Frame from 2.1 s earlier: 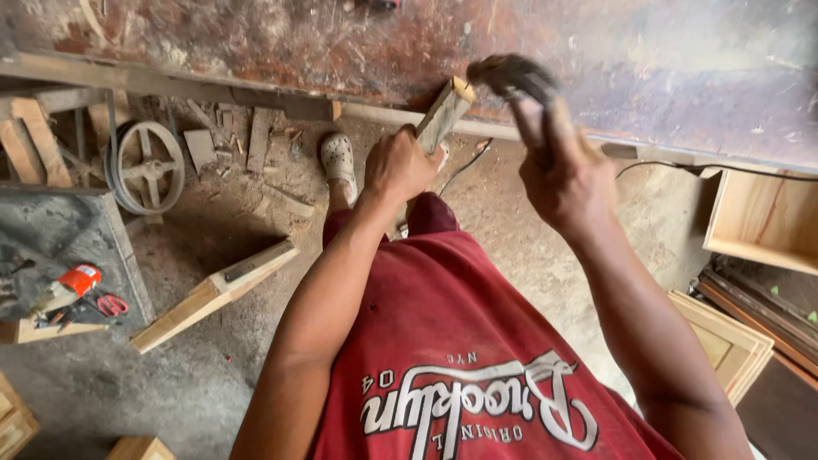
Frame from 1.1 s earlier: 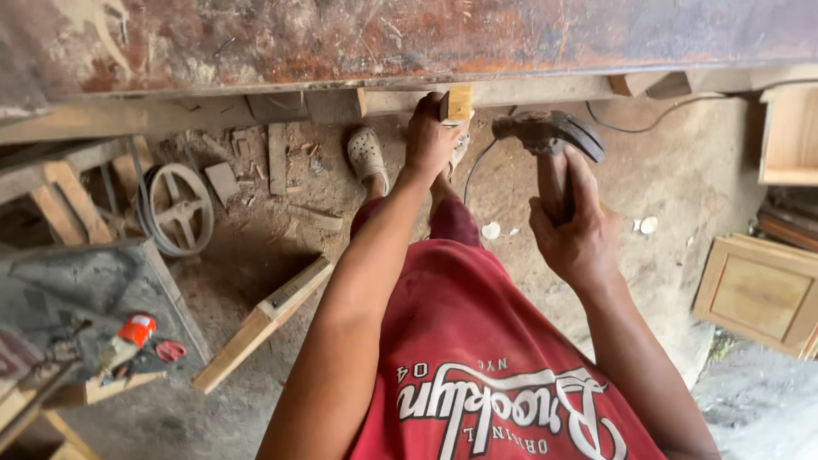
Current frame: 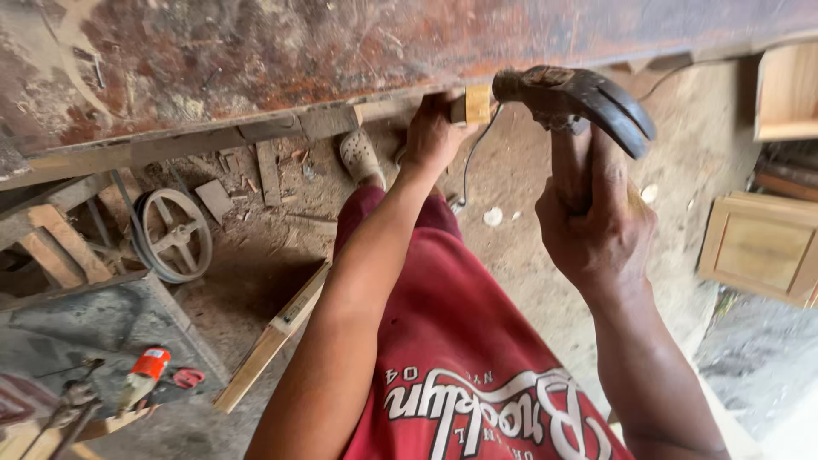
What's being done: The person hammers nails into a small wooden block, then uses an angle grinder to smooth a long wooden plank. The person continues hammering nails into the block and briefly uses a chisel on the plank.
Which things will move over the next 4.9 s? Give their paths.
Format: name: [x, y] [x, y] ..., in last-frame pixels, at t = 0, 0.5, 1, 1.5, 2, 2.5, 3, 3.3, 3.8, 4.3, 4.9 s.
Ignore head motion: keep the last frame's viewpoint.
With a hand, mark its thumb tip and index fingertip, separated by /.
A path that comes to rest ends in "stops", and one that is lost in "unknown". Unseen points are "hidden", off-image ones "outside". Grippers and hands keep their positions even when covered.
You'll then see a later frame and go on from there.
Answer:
claw hammer with wooden handle: [571, 156] [547, 144] [541, 144] [515, 145] [523, 138] [586, 32] stops
long tapered wooden plank: [468, 106] [460, 98] [463, 118] [454, 104] [448, 100] [370, 242] [422, 310] [587, 265] [639, 113] [786, 64] outside
left hand: [477, 123]/[463, 94] [474, 107]/[460, 78] [474, 128]/[468, 93] [466, 116]/[453, 83] [456, 135]/[447, 107] [401, 245]/[388, 208] [423, 314]/[429, 252] [509, 292]/[506, 195] [660, 190]/[712, 13] outside outside
right hand: [564, 188]/[589, 131] [553, 164]/[550, 97] [550, 175]/[538, 111] [530, 174]/[523, 130] [531, 187]/[531, 122] [560, 56]/[573, 20] [424, 379]/[436, 320] [667, 363]/[703, 334] outside outside outside

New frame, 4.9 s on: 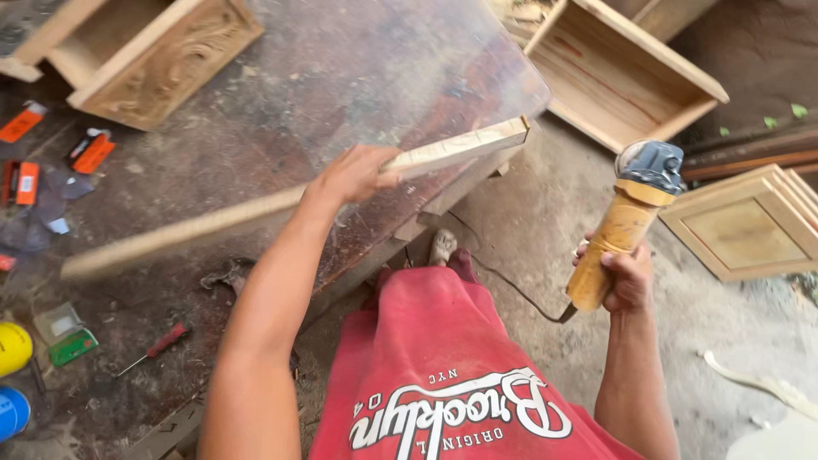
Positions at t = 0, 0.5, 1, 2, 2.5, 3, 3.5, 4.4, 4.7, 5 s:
long tapered wooden plank: [300, 197] [369, 151] [350, 149] [331, 149] [335, 149] [335, 145] [366, 140] [353, 144] [354, 138] [389, 121]
yellow angle grinder: [626, 224] [630, 220] [589, 180] [552, 184] [551, 177] [550, 183] [601, 176] [568, 174] [616, 185] [646, 146]
left hand: [399, 186]/[403, 157] [472, 165]/[467, 122] [554, 277]/[587, 248] [447, 150]/[440, 134] [446, 154]/[440, 137] [447, 154]/[440, 134] [456, 147]/[449, 127] [440, 156]/[442, 134] [448, 154]/[443, 131] [554, 205]/[565, 164]
right hand: [607, 260]/[596, 239] [614, 239]/[606, 218] [565, 206]/[557, 195] [539, 221]/[529, 208] [541, 218]/[530, 207] [537, 220]/[526, 207] [584, 215]/[567, 196] [547, 223]/[537, 205] [598, 237]/[579, 216] [616, 186]/[601, 170]

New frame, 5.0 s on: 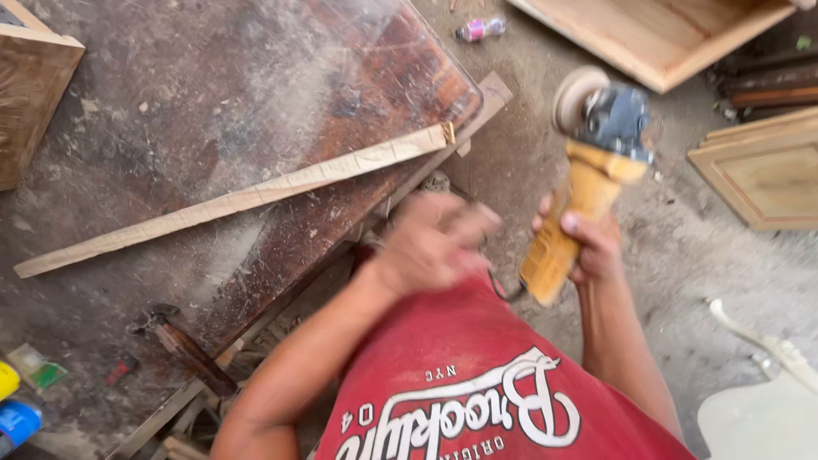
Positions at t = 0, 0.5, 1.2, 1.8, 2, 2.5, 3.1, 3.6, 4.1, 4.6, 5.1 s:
long tapered wooden plank: [243, 199] [243, 199] [256, 252] outside outside outside outside outside outside outside outside
yellow angle grinder: [588, 192] [605, 168] [631, 138] [225, 31] [179, 52] [199, 41] outside outside outside hidden hidden
left hand: [475, 259]/[479, 217] [515, 276]/[547, 249] [274, 259]/[269, 231] unknown
right hand: [566, 221]/[558, 189] [567, 191]/[561, 166] [583, 172]/[577, 141] [257, 67]/[241, 2] [238, 80]/[194, 6] [249, 90]/[230, 11] outside outside outside [219, 417]/[221, 393] [191, 381]/[193, 366]

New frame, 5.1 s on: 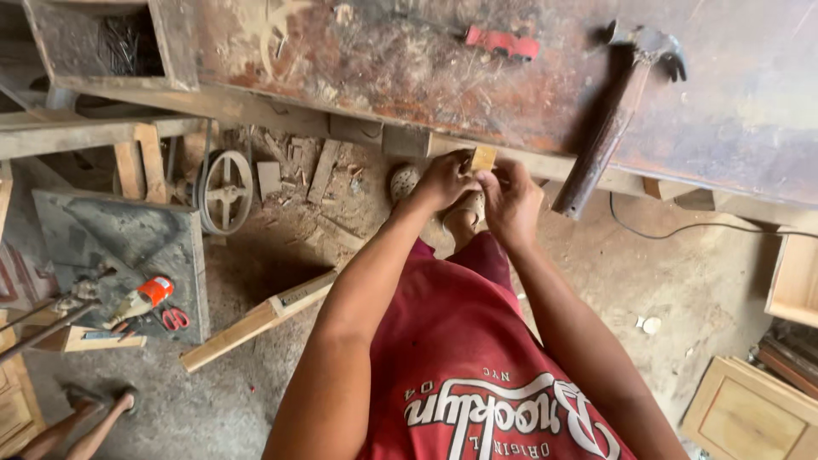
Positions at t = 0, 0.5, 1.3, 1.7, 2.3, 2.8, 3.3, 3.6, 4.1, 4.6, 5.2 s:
claw hammer with wooden handle: [613, 121] [613, 121] [619, 83] [369, 46] [351, 43] [517, 177] [549, 260] [552, 260] [550, 244] [554, 241] [554, 227]
long tapered wooden plank: [476, 161] [383, 125] outside outside outside outside [587, 156] [600, 174] [610, 170] [607, 176] [600, 160]
left hand: [483, 182]/[480, 159] [474, 175]/[465, 157] [287, 35]/[291, 37] [292, 35]/[288, 31] [315, 45]/[316, 34] [381, 89]/[386, 83] [502, 160]/[508, 153] [503, 163]/[508, 158] [507, 169]/[515, 166] [509, 168]/[521, 158] [506, 166]/[522, 127]
right hand: [482, 172]/[500, 165] [504, 159]/[507, 161] [595, 102]/[633, 82] [389, 84]/[391, 33] [373, 87]/[374, 28] [493, 198]/[534, 169] [520, 266]/[559, 246] [523, 266]/[563, 242] [523, 257]/[561, 229] [526, 253]/[568, 223] [544, 245]/[568, 202]

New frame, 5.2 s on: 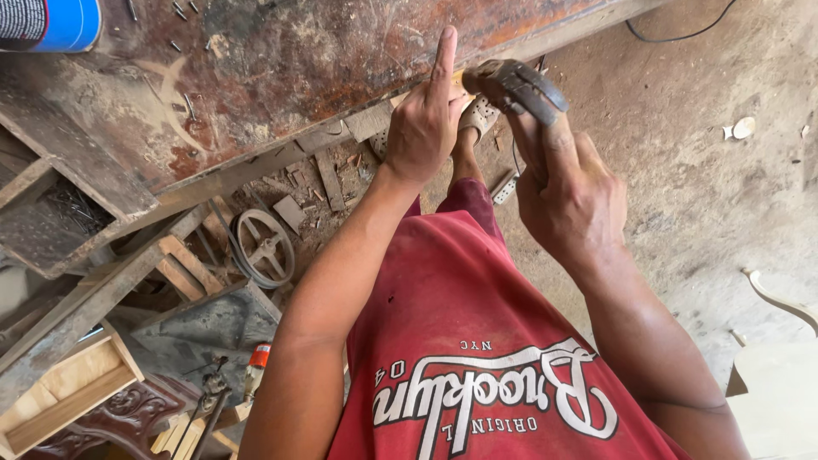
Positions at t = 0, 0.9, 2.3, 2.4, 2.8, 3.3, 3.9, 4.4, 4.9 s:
claw hammer with wooden handle: [530, 141] [531, 134] [507, 133] [500, 137] [501, 128] [509, 121] [509, 127] [529, 145] [505, 146]
long tapered wooden plank: [458, 87] [429, 95] [423, 88] [424, 86] [424, 83] [422, 93] [435, 104] [431, 97] [429, 95]
left hand: [461, 87]/[441, 39] [448, 88]/[437, 49] [456, 112]/[456, 96] [455, 109]/[455, 94] [453, 107]/[454, 83] [450, 105]/[430, 64] [463, 110]/[437, 63] [460, 114]/[437, 64] [455, 110]/[431, 62]
right hand: [542, 157]/[534, 97] [547, 169]/[555, 87] [531, 165]/[525, 98] [525, 166]/[517, 100] [525, 169]/[516, 101] [530, 162]/[526, 88] [527, 169]/[507, 95] [522, 179]/[558, 92] [503, 175]/[538, 95]

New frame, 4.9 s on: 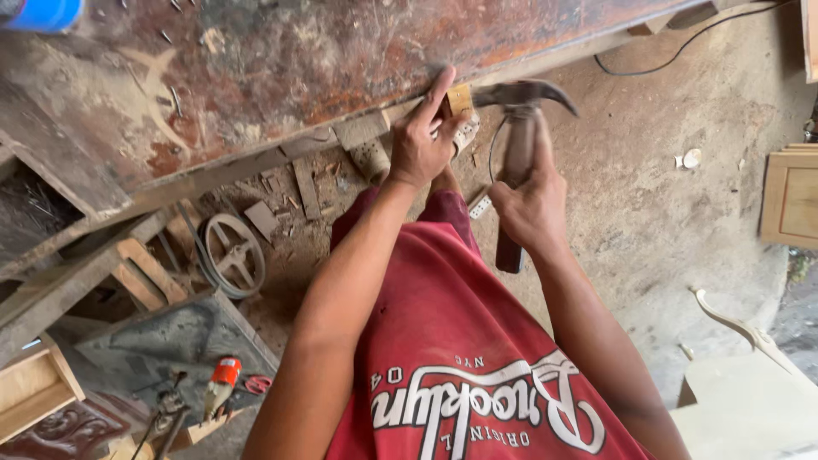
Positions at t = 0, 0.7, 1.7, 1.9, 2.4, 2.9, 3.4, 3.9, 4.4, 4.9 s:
claw hammer with wooden handle: [519, 158] [537, 146] [545, 155] [545, 138] [665, 33] [624, 43] stops
long tapered wooden plank: [456, 101] [455, 101] [456, 101] [457, 93] [432, 125] [415, 210] [368, 161] stops
chisel with orange and black handle: hidden hidden hidden hidden hidden [189, 433] [189, 433] [273, 363] [369, 284] [478, 193]
left hand: [467, 117]/[447, 66] [460, 111]/[445, 67] [462, 116]/[448, 69] [463, 109]/[451, 62] [452, 134]/[432, 86] [459, 146]/[417, 121] [320, 281]/[308, 273] unknown
right hand: [507, 186]/[548, 112] [535, 175]/[554, 109] [534, 188]/[542, 122] [534, 177]/[546, 111] [636, 64]/[659, 12] [525, 159]/[504, 115] [456, 210]/[434, 191] [487, 242]/[471, 226] [422, 296]/[408, 284] [441, 265]/[420, 236]

